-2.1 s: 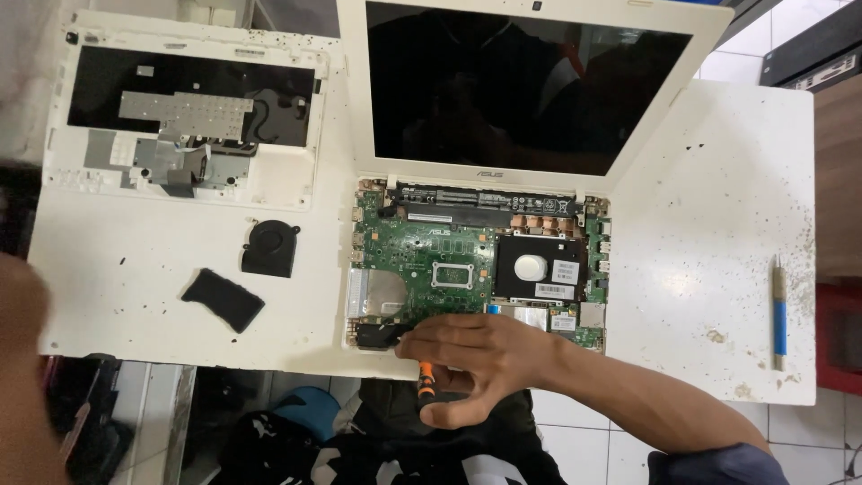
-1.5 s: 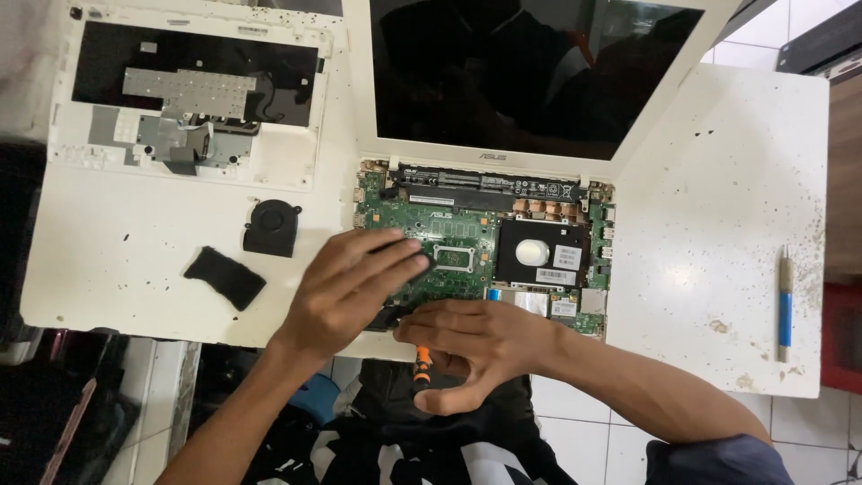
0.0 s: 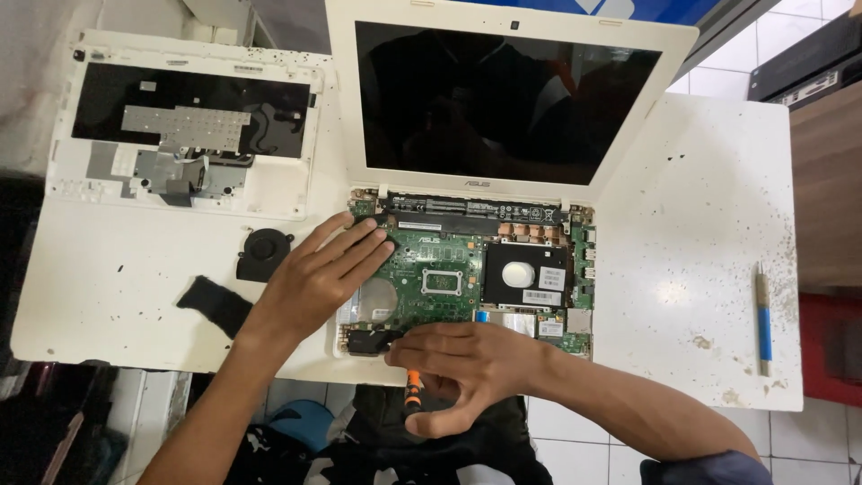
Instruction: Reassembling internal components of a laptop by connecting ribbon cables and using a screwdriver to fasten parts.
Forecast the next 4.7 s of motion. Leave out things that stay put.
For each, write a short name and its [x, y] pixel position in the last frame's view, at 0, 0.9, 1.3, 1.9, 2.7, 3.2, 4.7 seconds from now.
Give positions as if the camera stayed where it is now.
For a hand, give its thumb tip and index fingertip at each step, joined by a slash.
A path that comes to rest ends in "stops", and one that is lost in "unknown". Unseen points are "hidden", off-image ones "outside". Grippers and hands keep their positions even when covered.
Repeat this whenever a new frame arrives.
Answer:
small black foam pad: [382, 237] [326, 230] [345, 225] [350, 218] [345, 256] [348, 262] [441, 265]
left hand: [353, 255]/[386, 246] [313, 235]/[328, 219] [322, 244]/[343, 227] [329, 218]/[349, 208] [305, 282]/[345, 254] [315, 271]/[345, 249] [408, 265]/[425, 272]

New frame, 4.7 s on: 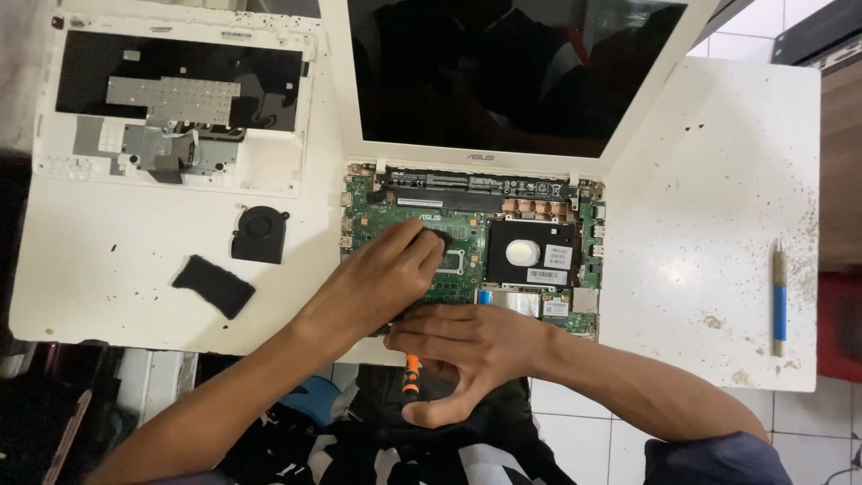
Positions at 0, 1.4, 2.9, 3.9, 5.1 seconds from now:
orange and black screwdriver: [411, 376] [415, 337] [395, 330] [396, 322] [394, 246]
small black foam pad: [439, 242] hidden [231, 244] stops
left hand: [405, 243]/[423, 251] [301, 283]/[302, 236] [381, 361]/[406, 350] [393, 334]/[411, 331] [403, 282]/[424, 248]
right hand: [422, 357]/[402, 404] [416, 348]/[412, 346] [402, 344]/[395, 339] [433, 340]/[443, 309] [386, 261]/[383, 251]

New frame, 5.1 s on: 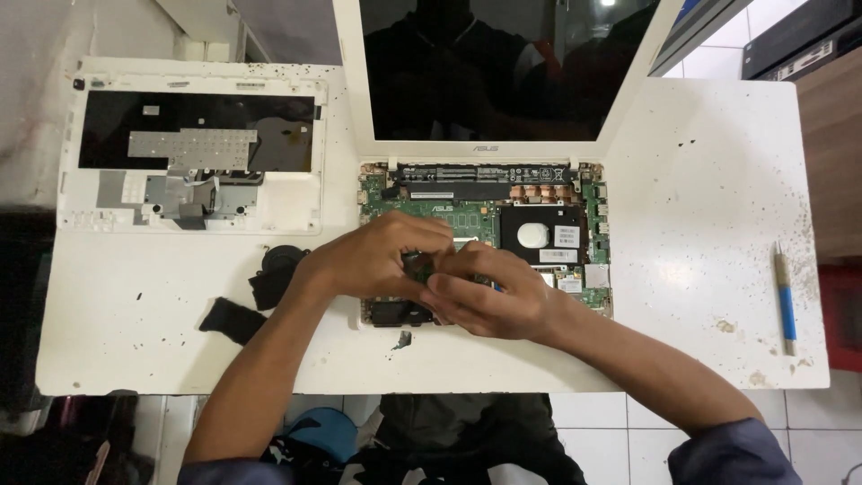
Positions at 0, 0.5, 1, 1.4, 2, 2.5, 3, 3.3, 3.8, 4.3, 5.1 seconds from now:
orange and black screwdriver: [432, 280] [438, 293] [449, 300] [453, 290] [437, 303] [440, 305] [442, 302] [440, 295] stops
left hand: [443, 314]/[458, 279] [435, 309]/[456, 290] [450, 322]/[451, 299] [452, 311]/[448, 298] [440, 309]/[429, 302] [442, 320]/[430, 302] [439, 310]/[445, 305] [442, 319]/[445, 306] [439, 313]/[438, 312] [444, 323]/[439, 313] [441, 316]/[457, 308]
right hand: [428, 295]/[427, 287] [433, 306]/[439, 303] [447, 312]/[447, 309] [458, 304]/[461, 299] [435, 322]/[442, 317] [439, 314]/[447, 316] [443, 313]/[446, 313] [449, 303]/[448, 302] [444, 309]/[445, 308] [445, 310]/[446, 304] [447, 312]/[437, 306]

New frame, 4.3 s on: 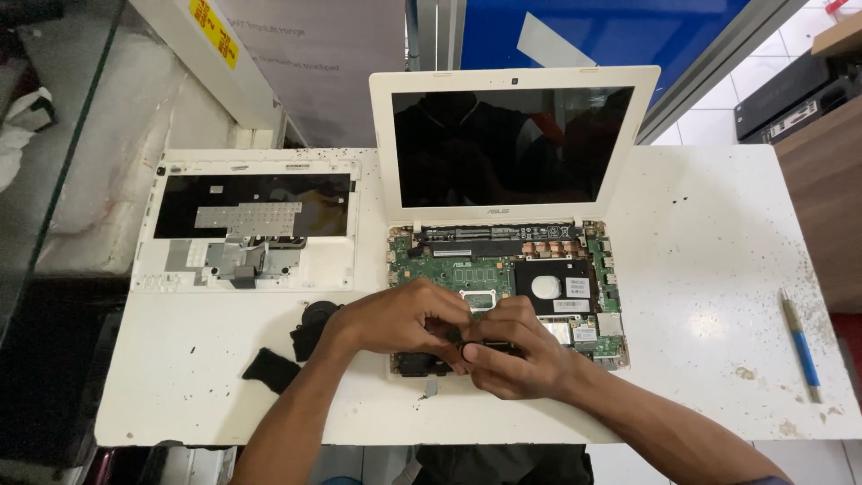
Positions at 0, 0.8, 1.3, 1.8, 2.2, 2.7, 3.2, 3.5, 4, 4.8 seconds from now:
left hand: [467, 368]/[462, 359] [464, 362]/[478, 354] [465, 365]/[480, 345] [470, 360]/[474, 344] [469, 361]/[460, 358] [464, 355]/[459, 353] [463, 352]/[485, 345] [463, 353]/[481, 340] [464, 362]/[478, 343] [457, 360]/[468, 343]
right hand: [467, 357]/[469, 349] [469, 358]/[460, 352] [469, 358]/[461, 347] [472, 354]/[463, 346] [465, 354]/[468, 338] [462, 348]/[470, 335] [472, 350]/[463, 341] [473, 350]/[463, 341] [469, 349]/[465, 347] [496, 396]/[431, 338]

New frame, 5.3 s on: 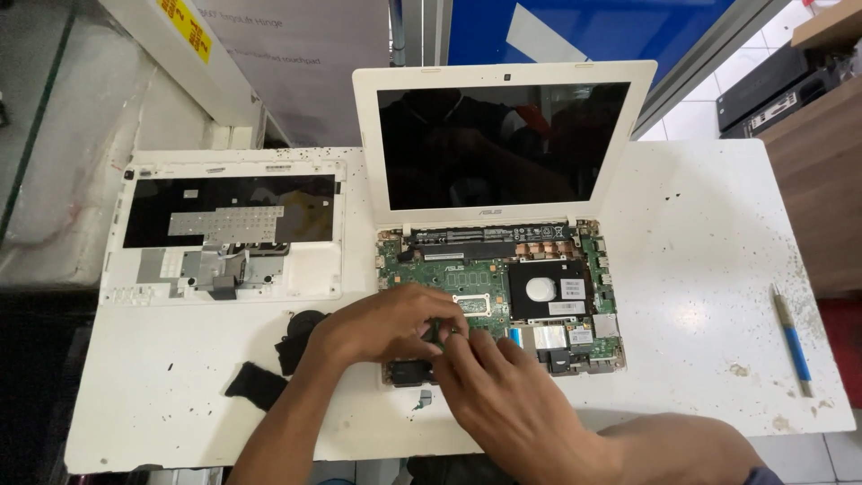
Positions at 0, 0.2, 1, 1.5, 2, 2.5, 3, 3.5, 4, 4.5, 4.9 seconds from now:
orange and black screwdriver: [443, 335] [438, 335] hidden hidden hidden [435, 342] [440, 363] [444, 359] [439, 369] [443, 375] [446, 383]
left hand: [448, 359]/[453, 348] [440, 355]/[438, 356] [438, 355]/[435, 358] [440, 358]/[436, 360] [440, 373]/[432, 360] [438, 348]/[429, 348] [445, 361]/[446, 368] [441, 361]/[459, 366] [442, 361]/[458, 372] [445, 378]/[458, 385] [444, 379]/[462, 388]
right hand: [467, 376]/[450, 351] [467, 382]/[444, 355] [474, 377]/[465, 362] [473, 376]/[466, 358] [473, 377]/[462, 351] [444, 366]/[441, 351] [454, 381]/[445, 371] [487, 398]/[486, 384] [505, 391]/[483, 379] [495, 412]/[480, 393] [522, 409]/[488, 392]

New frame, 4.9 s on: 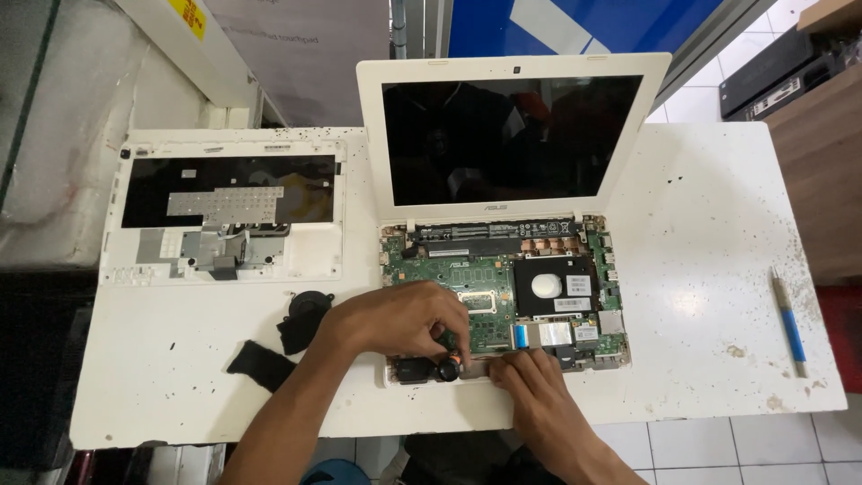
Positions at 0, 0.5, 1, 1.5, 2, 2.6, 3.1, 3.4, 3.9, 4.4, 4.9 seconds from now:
orange and black screwdriver: [450, 361] [457, 364] [453, 360] [451, 361] [443, 358] [458, 343] [464, 357] [464, 364] [462, 355] stops
left hand: [448, 357]/[466, 366] [455, 362]/[467, 367] [452, 364]/[460, 365] [451, 366]/[461, 366] [451, 358]/[437, 348] [453, 372]/[455, 350] [458, 377]/[468, 353] [465, 376]/[472, 360] [458, 372]/[472, 356] [456, 371]/[472, 364] [455, 361]/[476, 363]
right hand: [524, 388]/[490, 371] [580, 314]/[610, 271] [565, 313]/[592, 273] [566, 308]/[595, 268] [428, 390]/[448, 375] [464, 355]/[475, 350] [461, 373]/[479, 370] [461, 381]/[475, 378] [469, 387]/[476, 369] stops

